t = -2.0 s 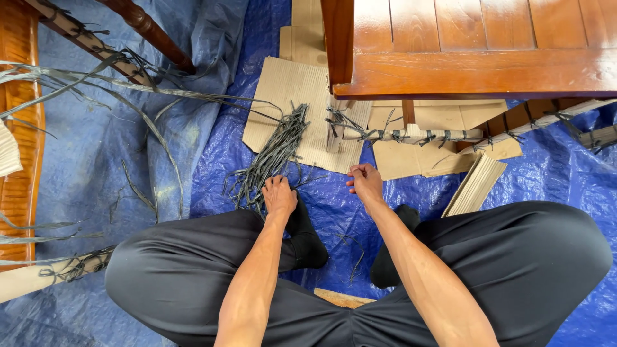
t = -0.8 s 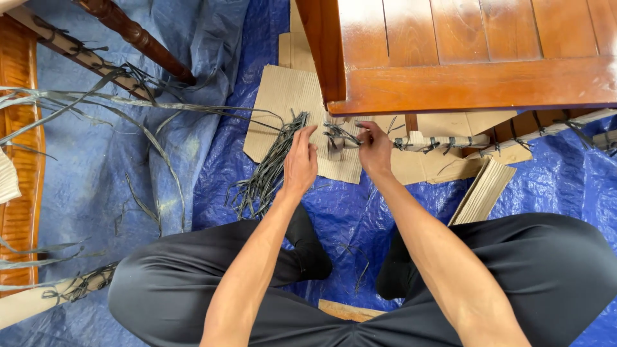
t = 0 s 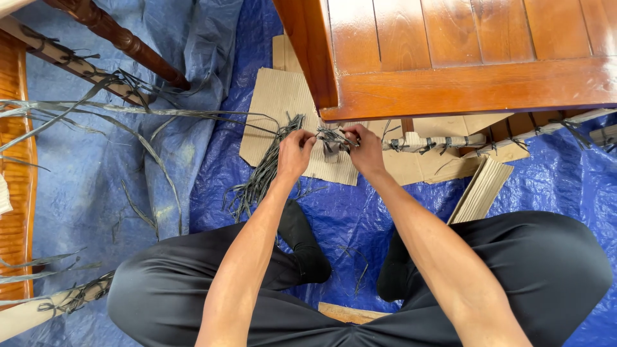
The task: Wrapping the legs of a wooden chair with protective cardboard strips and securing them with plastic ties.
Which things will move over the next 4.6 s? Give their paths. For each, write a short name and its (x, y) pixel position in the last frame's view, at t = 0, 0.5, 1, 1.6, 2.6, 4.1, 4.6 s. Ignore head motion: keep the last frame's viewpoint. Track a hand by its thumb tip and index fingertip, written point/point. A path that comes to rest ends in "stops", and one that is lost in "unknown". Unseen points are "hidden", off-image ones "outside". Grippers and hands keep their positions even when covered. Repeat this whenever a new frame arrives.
dark gray plastic tie: (329, 137) (328, 164) (328, 172) (324, 165) (324, 165) (333, 162) (333, 160)
left hand: (314, 139)/(311, 138) (317, 169)/(316, 169) (317, 174)/(315, 174) (321, 170)/(319, 166) (316, 166)/(316, 169) (324, 153)/(328, 154) (320, 150)/(328, 148)
right hand: (348, 135)/(347, 134) (344, 168)/(341, 164) (337, 170)/(337, 164) (329, 161)/(329, 155) (331, 166)/(322, 155) (329, 163)/(333, 158) (329, 161)/(335, 158)

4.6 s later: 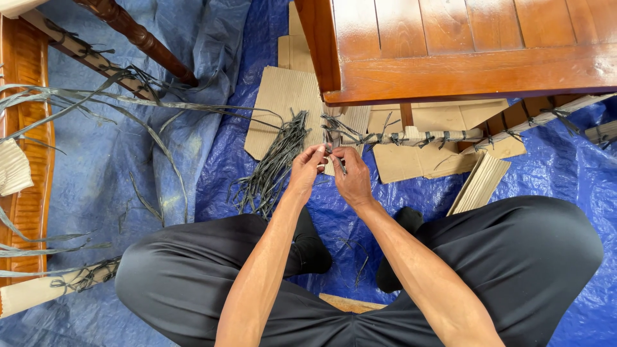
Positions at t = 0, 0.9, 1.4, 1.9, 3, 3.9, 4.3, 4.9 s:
dark gray plastic tie: (335, 157) (329, 153) (327, 153) (330, 154) (332, 154) (330, 146) stops
left hand: (323, 149)/(329, 146) (321, 152)/(319, 148) (324, 157)/(319, 154) (323, 151)/(321, 153) (327, 151)/(332, 157) (290, 127)/(296, 132) (292, 127)/(299, 133) (324, 143)/(319, 144)
right hand: (331, 158)/(337, 155) (331, 155)/(337, 154) (332, 158)/(338, 155) (331, 156)/(337, 153) (333, 154)/(337, 151) (353, 153)/(355, 153) (341, 149)/(343, 151) (339, 146)/(340, 149)

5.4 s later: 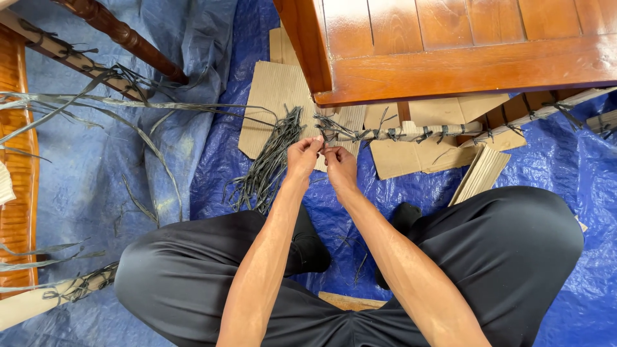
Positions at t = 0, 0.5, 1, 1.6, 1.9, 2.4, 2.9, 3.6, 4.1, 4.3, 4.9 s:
dark gray plastic tie: (324, 143) (325, 144) (327, 144) (328, 142) (328, 139) (325, 128) stops
dark gray plastic tie: hidden hidden hidden hidden hidden hidden hidden (299, 194) (337, 189) (343, 188) (366, 106)
left hand: (321, 138)/(324, 143) (321, 141)/(321, 140) (322, 144)/(318, 141) (322, 144)/(319, 140) (314, 140)/(310, 138) (285, 158)/(280, 152) (287, 199)/(281, 191) (285, 177)/(285, 172) (336, 192)/(335, 186) (341, 196)/(339, 190) (299, 132)/(297, 118)
right hand: (327, 148)/(322, 153) (328, 147)/(325, 151) (330, 144)/(328, 146) (332, 139)/(327, 145) (340, 139)/(337, 143) (350, 172)/(346, 175) (352, 195)/(351, 196) (345, 193)/(344, 195) (349, 172)/(340, 173) (349, 171)/(343, 170) (363, 100)/(362, 103)

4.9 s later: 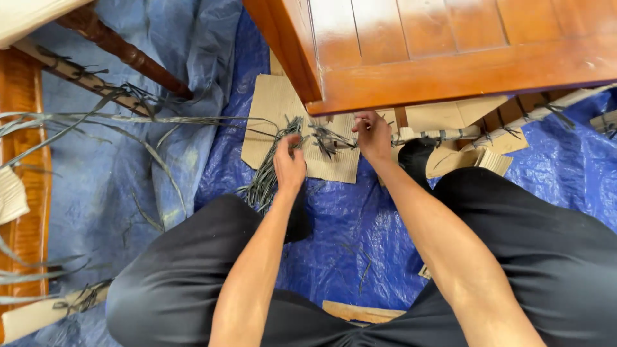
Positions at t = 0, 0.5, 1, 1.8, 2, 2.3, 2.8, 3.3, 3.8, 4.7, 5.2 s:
dark gray plastic tie: (364, 123) (331, 144) (329, 158) (325, 171) (319, 169) (315, 170) (317, 159) (326, 160) (325, 151) stops
left hand: (298, 150)/(297, 136) (316, 139)/(317, 134) (316, 159)/(318, 159) (323, 178)/(322, 175) (323, 177)/(322, 176) (318, 173)/(316, 176) (310, 163)/(320, 151) (323, 158)/(322, 168) (304, 146)/(306, 147) (303, 139)/(305, 141) (302, 138)/(303, 141)
right hand: (362, 118)/(360, 120) (349, 126)/(348, 119) (340, 169)/(341, 168) (327, 163)/(327, 158) (326, 168)/(323, 160) (324, 176)/(315, 163) (322, 170)/(317, 164) (329, 165)/(331, 161) (337, 159)/(342, 162) (336, 153)/(332, 157) (335, 153)/(331, 160)

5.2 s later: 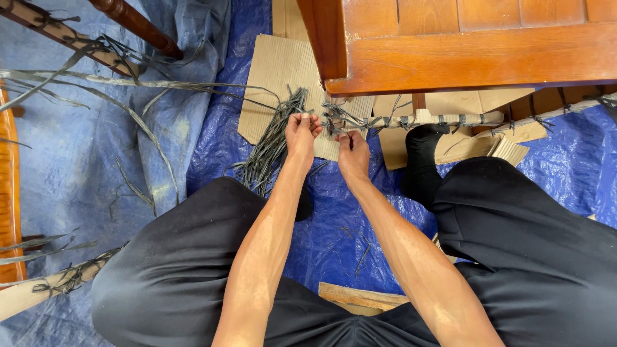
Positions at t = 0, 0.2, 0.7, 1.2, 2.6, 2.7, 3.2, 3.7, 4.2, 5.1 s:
dark gray plastic tie: (331, 128) (331, 129) (331, 130) (330, 132) (332, 128) (332, 128) (332, 126) (345, 121) stops
left hand: (306, 113)/(308, 117) (319, 121)/(319, 119) (328, 126)/(324, 127) (326, 130)/(328, 129) (325, 134)/(327, 127) (325, 135)/(327, 129) (326, 134)/(325, 130) (315, 123)/(313, 121) (291, 150)/(287, 142) (300, 172)/(293, 158)
right hand: (343, 133)/(338, 140) (342, 135)/(339, 140) (334, 137)/(331, 141) (330, 136)/(328, 141) (332, 133)/(327, 136) (332, 133)/(327, 137) (334, 126)/(331, 131) (350, 132)/(342, 137) (350, 154)/(347, 156) (351, 172)/(348, 174)

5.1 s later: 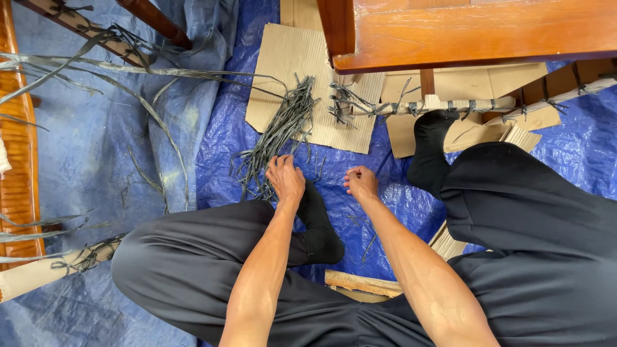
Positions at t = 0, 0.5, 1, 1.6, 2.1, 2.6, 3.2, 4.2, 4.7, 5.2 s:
dark gray plastic tie: hidden (352, 152) hidden hidden hidden (321, 147) (319, 159) (329, 158) stops
left hand: (298, 171)/(291, 157) (345, 180)/(348, 170) (329, 131)/(329, 125) (328, 120)/(327, 114) (319, 122)/(319, 117) (318, 152)/(319, 153) (317, 163)/(320, 164) (323, 167)/(325, 170) (326, 168)/(325, 172) (326, 165)/(327, 159)
right hand: (350, 171)/(347, 172) (351, 156)/(342, 158) (370, 145)/(372, 138) (363, 144)/(368, 134) (346, 154)/(354, 142) (347, 160)/(348, 161) (331, 166)/(336, 162) (332, 159)/(332, 149) (331, 159)/(329, 152) (332, 162)/(327, 154)

